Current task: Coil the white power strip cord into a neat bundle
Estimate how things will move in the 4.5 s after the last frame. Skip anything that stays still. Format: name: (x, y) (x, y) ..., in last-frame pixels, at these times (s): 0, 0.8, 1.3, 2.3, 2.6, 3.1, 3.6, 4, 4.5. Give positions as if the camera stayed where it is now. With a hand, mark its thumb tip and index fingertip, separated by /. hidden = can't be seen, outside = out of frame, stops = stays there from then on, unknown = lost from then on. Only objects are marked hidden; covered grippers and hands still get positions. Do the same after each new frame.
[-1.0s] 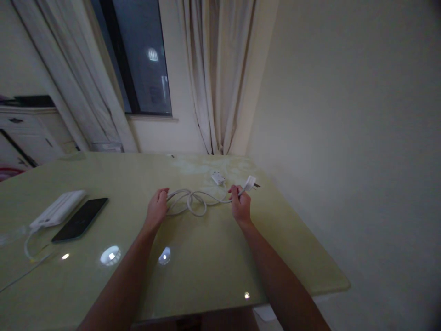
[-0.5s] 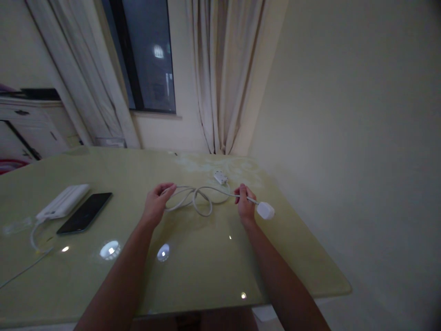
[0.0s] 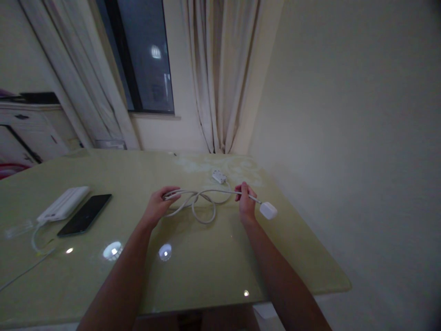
white power strip with cord: (203, 192) (207, 193) (212, 192) (216, 207) (215, 195) (212, 195) (218, 194) (217, 197) (214, 195)
left hand: (183, 196)/(179, 190) (181, 189)/(177, 181) (178, 190)/(182, 178) (203, 215)/(208, 203) (201, 206)/(203, 202) (175, 204)/(184, 204) (206, 214)/(207, 203) (196, 199)/(197, 197) (196, 200)/(194, 199)
right hand: (244, 181)/(237, 189) (241, 180)/(233, 185) (231, 184)/(217, 191) (231, 185)/(231, 188) (240, 183)/(240, 186) (291, 190)/(287, 192) (276, 184)/(271, 192) (238, 185)/(232, 185) (257, 180)/(245, 178)

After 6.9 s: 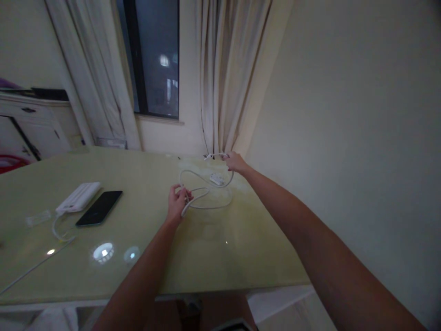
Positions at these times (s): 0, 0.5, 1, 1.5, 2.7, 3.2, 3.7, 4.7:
white power strip with cord: (207, 189) (208, 199) (212, 199) (223, 200) (223, 197) (230, 206) (232, 204) (259, 229)
left hand: (186, 186)/(182, 186) (194, 189)/(191, 183) (195, 199)/(194, 186) (193, 194)/(192, 198) (198, 189)/(196, 200) unknown
right hand: (223, 158)/(222, 161) (224, 187)/(224, 187) (202, 212)/(199, 211) (241, 215)/(239, 221) (219, 212)/(214, 211) (292, 210)/(287, 211) (217, 228)/(214, 222) outside

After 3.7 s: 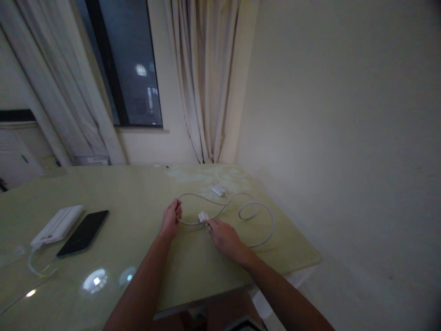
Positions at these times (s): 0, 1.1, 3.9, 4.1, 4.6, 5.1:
white power strip with cord: (224, 205) (249, 224) (205, 175) (195, 187) (196, 188) (210, 184)
left hand: (179, 196)/(180, 204) (214, 227)/(219, 226) unknown
right hand: (212, 231)/(208, 225) outside (256, 148)/(251, 160) (227, 182)/(224, 197) (233, 191)/(231, 196) (250, 107)/(251, 119)

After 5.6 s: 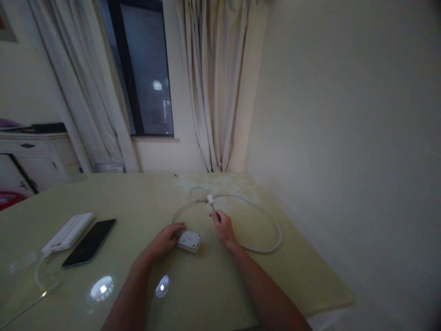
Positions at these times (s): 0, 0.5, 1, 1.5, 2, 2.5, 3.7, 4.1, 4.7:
white power strip with cord: (220, 196) (220, 199) (224, 204) (221, 206) (214, 209) (211, 211) (204, 250) (219, 253) (217, 225)
left hand: (172, 239)/(185, 228) (170, 211)/(171, 212) (209, 231)/(207, 233) (199, 219)/(204, 214) (202, 237)/(209, 229) (195, 223)/(196, 222) (140, 205)/(139, 213) (61, 186)/(71, 193) (129, 191)/(130, 189)
right hand: (212, 212)/(209, 217) (220, 211)/(216, 212) (202, 217)/(198, 224) (203, 218)/(200, 235) (207, 215)/(208, 241) (204, 220)/(205, 228) (224, 269)/(231, 277) (305, 277)/(314, 289) (276, 195)/(277, 204)

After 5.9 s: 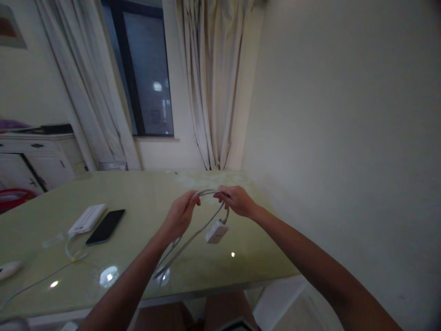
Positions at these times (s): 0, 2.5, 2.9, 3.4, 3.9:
white power strip with cord: (209, 219) (209, 219) (204, 207) (215, 203) (206, 205)
left hand: (201, 198)/(200, 205) (97, 140)/(111, 148) (177, 180)/(178, 185) (195, 215)/(197, 215) (183, 204)/(183, 200)
right hand: (214, 196)/(215, 198) (304, 100)/(290, 111) (246, 169)/(240, 174) (247, 197)/(242, 200) (226, 211)/(221, 215)

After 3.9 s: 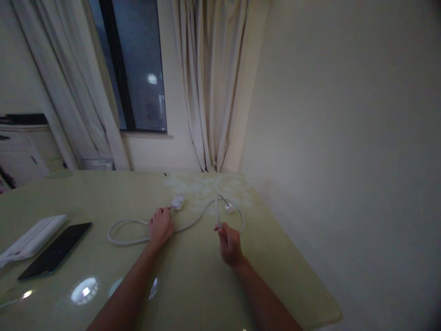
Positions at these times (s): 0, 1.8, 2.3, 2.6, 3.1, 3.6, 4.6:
white power strip with cord: (196, 219) (183, 220) (182, 219) (181, 219) (181, 219) (184, 230) (173, 231)
left hand: (168, 216)/(170, 210) (184, 209)/(185, 200) (179, 206)/(180, 198) stops
right hand: (219, 230)/(214, 233) (195, 236)/(199, 238) (194, 238)/(206, 242) (191, 241)/(203, 243) (192, 243)/(197, 233) (201, 229)/(198, 231) (214, 219)/(219, 218)

